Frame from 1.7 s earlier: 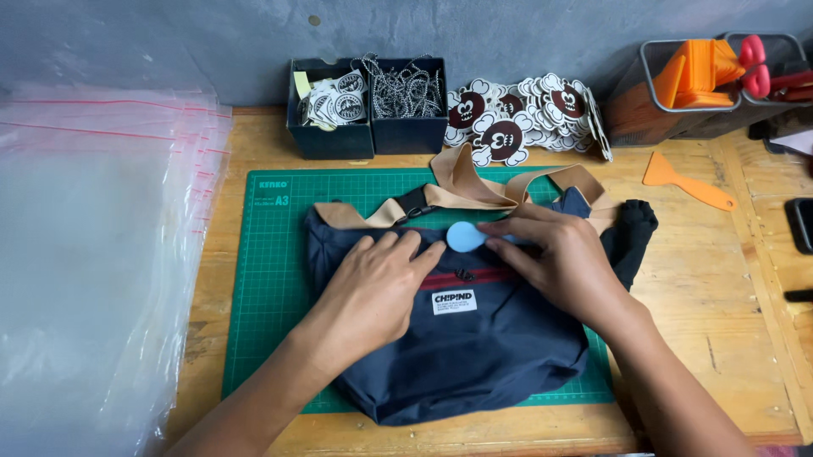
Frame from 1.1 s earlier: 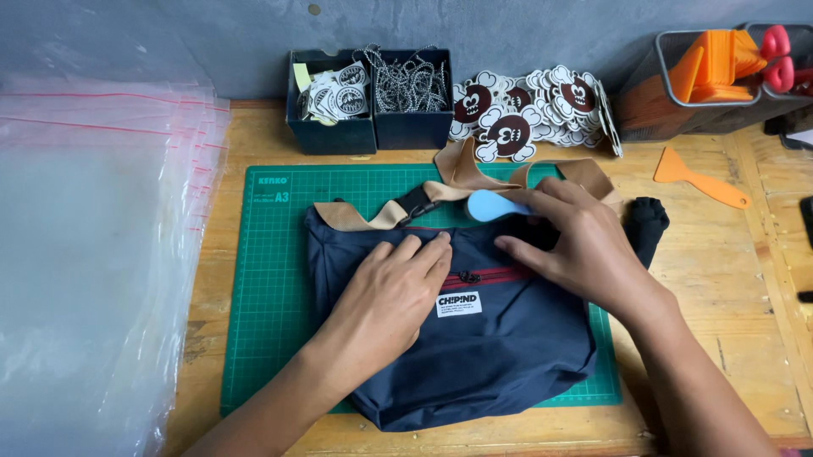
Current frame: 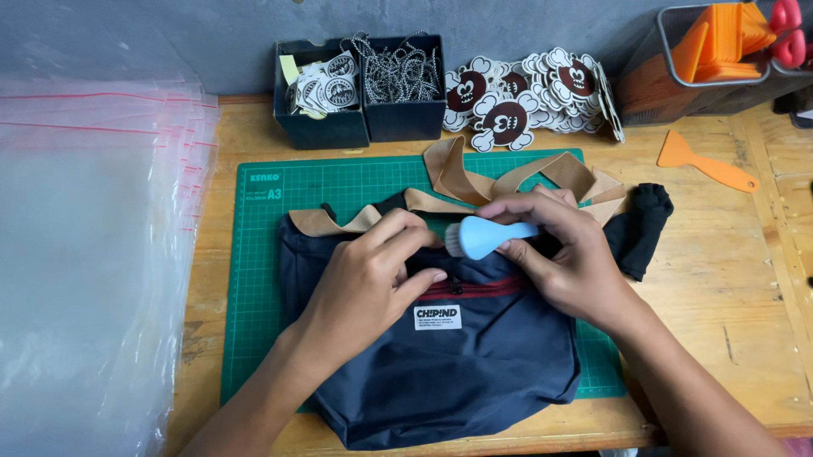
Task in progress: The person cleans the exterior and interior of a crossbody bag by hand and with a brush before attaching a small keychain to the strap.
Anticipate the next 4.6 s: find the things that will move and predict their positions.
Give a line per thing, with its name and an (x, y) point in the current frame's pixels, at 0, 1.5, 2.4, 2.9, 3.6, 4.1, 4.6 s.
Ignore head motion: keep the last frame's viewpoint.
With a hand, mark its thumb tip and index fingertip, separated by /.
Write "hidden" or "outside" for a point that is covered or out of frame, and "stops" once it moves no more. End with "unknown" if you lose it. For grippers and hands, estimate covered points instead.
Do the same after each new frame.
navy crossbody bag with tan strap: (434, 333) (432, 324) (430, 306) (433, 305) (408, 320) (621, 254) (557, 294)
small light blue brush: (495, 235) (489, 248) (464, 240) (320, 219) (278, 251) (502, 211) (758, 166)
left hand: (445, 282)/(432, 262) (417, 262)/(410, 248) (328, 235)/(302, 223) (289, 237)/(293, 208) (256, 178)/(265, 155) (189, 180)/(229, 230) (371, 267)/(335, 188)
right hand: (499, 250)/(488, 223) (497, 248)/(487, 241) (480, 242)/(467, 237) (329, 225)/(333, 224) (265, 306)/(289, 197) outside/(808, 57) (736, 240)/(708, 175)

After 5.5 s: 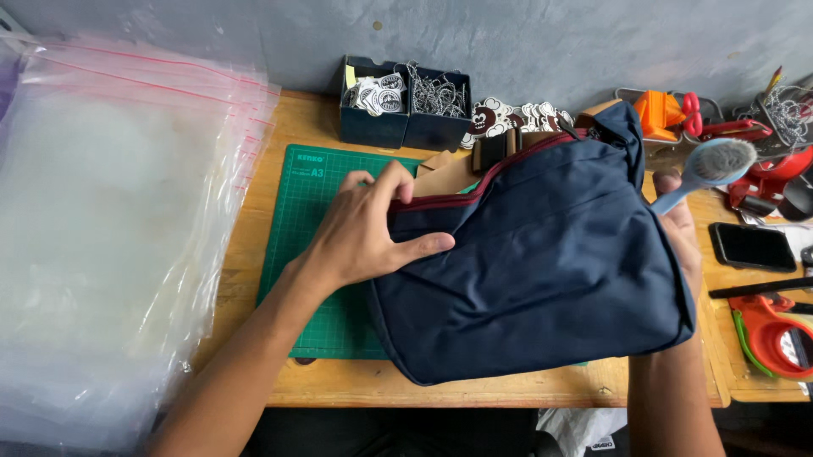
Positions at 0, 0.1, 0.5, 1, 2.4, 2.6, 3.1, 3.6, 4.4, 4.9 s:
navy crossbody bag with tan strap: (533, 260) (497, 258) (445, 268) (434, 270) (438, 269) (444, 269) (444, 274) (452, 271) (445, 273) (444, 281)
small light blue brush: (699, 175) (680, 180) (531, 236) (493, 276) (412, 214) (425, 217) (466, 224) (584, 208) (606, 227) (606, 227)
left hand: (450, 251)/(405, 211) (436, 234)/(384, 192) (403, 243)/(374, 203) (421, 242)/(412, 229) (373, 268)/(365, 208) (354, 268)/(347, 218) (355, 276)/(349, 211) (424, 242)/(427, 201) (419, 211)/(406, 225) (427, 214)/(402, 227)
right hand: (651, 220)/(667, 185) (627, 223)/(645, 201) (547, 254)/(539, 236) (493, 290)/(474, 251) (428, 224)/(429, 216) (449, 224)/(448, 220) (485, 228)/(484, 226) (589, 221)/(600, 226) (550, 216)/(546, 220) (526, 228)/(528, 204)

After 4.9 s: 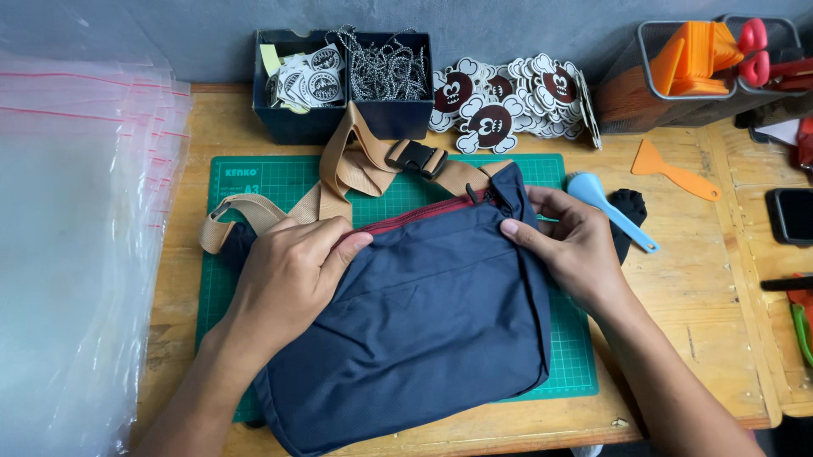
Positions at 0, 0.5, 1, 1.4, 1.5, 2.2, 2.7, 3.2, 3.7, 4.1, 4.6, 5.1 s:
navy crossbody bag with tan strap: (404, 317) (419, 308) (558, 291) (379, 286) (395, 288) (402, 324) (394, 332) (398, 342) (403, 339) (418, 339) (415, 337) (411, 341)
left hand: (367, 246)/(341, 262) (364, 249)/(373, 242) (433, 238)/(402, 239) (344, 203)/(344, 197) (309, 204)/(312, 199) (409, 294)/(413, 274) (404, 277)/(381, 252) (390, 277)/(412, 233) (400, 270)/(430, 252) (414, 272)/(412, 254) (407, 260)/(407, 252) (417, 268)/(417, 255)
right hand: (510, 233)/(515, 197) (540, 206)/(532, 187) (513, 225)/(485, 206) (542, 214)/(516, 206) (533, 213)/(524, 214) (504, 250)/(527, 261) (492, 277)/(552, 293) (496, 286)/(565, 298) (494, 246)/(490, 208) (442, 298)/(461, 280) (452, 287)/(457, 288) (449, 278)/(462, 280)

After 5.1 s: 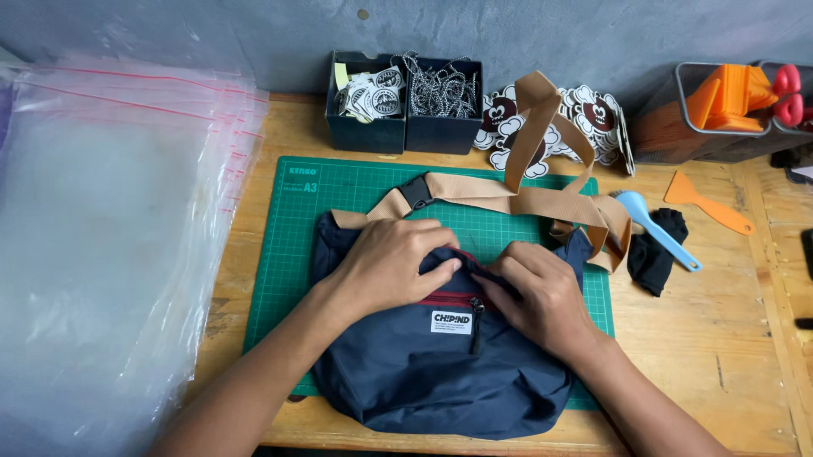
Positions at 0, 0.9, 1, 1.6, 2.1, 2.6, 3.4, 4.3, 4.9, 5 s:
navy crossbody bag with tan strap: (445, 336) (446, 332) (446, 331) (445, 335) (437, 336) (435, 332) (426, 330) stops
thin keychain string: hidden hidden hidden hidden hidden hidden (463, 70) (605, 302) hidden hidden
left hand: (456, 269)/(457, 258) (448, 276)/(453, 243) (450, 277)/(455, 261) (453, 261)/(452, 256) (431, 278)/(456, 280) (428, 262)/(447, 255) (409, 273)/(454, 262) (443, 309)/(458, 260) (537, 297)/(534, 279) (540, 295)/(535, 276)
right hand: (484, 282)/(496, 285) (509, 265)/(514, 242) (506, 264)/(515, 242) (517, 293)/(508, 253) (520, 299)/(510, 291) (517, 285)/(504, 272) (471, 77)/(475, 75) (622, 212)/(614, 250) (574, 285)/(585, 267) (573, 273)/(586, 263)

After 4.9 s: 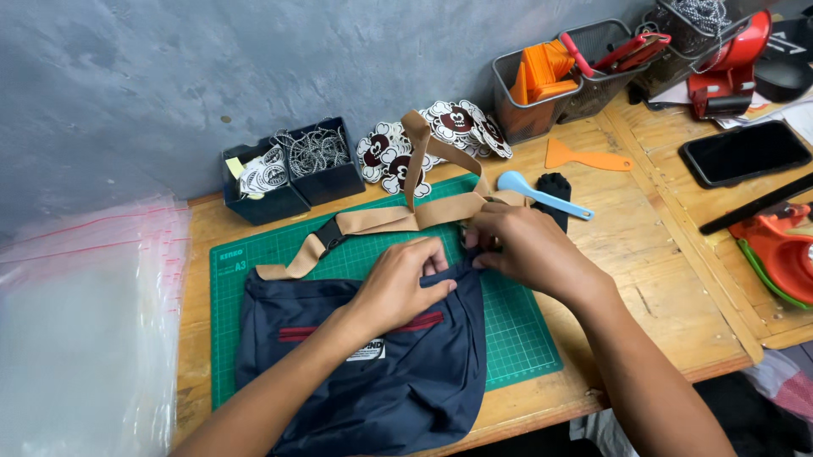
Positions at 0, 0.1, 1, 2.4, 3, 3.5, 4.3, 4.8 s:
navy crossbody bag with tan strap: (362, 362) (360, 363) (353, 353) (328, 378) (332, 372) (362, 365) (358, 376) (343, 365)
left hand: (451, 294)/(442, 280) (452, 291)/(440, 276) (420, 266)/(414, 266) (205, 272)/(208, 290) (215, 292)/(220, 282) (236, 294)/(238, 280) (336, 318)/(328, 306) (307, 316)/(297, 310)
right hand: (479, 272)/(481, 254) (476, 262)/(480, 250) (459, 251)/(457, 238) (249, 306)/(247, 315) (302, 296)/(311, 295) (355, 292)/(364, 291) (346, 296)/(343, 288) (425, 250)/(418, 249)

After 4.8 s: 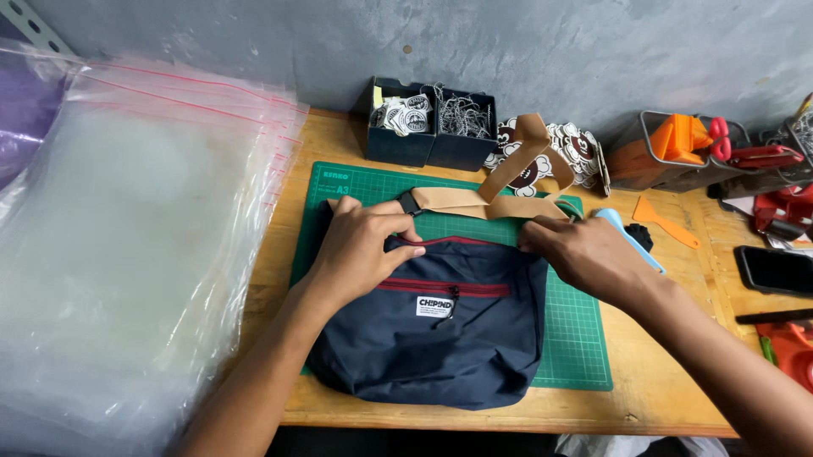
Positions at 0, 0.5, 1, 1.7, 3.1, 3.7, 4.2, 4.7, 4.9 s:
thin keychain string: hidden hidden hidden (520, 242) hidden (521, 241) (546, 229) (532, 232) (545, 227)
left hand: (417, 263)/(413, 253) (482, 256)/(483, 246) (493, 265)/(493, 257) (502, 272)/(499, 264) (517, 289)/(500, 286) (513, 282)/(515, 251) (515, 280)/(511, 268) (517, 264)/(510, 255) (515, 247)/(507, 240)
right hand: (542, 247)/(532, 243) (507, 247)/(506, 247) (514, 251)/(514, 247) (551, 228)/(548, 222) (540, 251)/(540, 248) (532, 246)/(532, 248) (564, 229)/(551, 221) (540, 247)/(546, 230) (533, 253)/(561, 241)

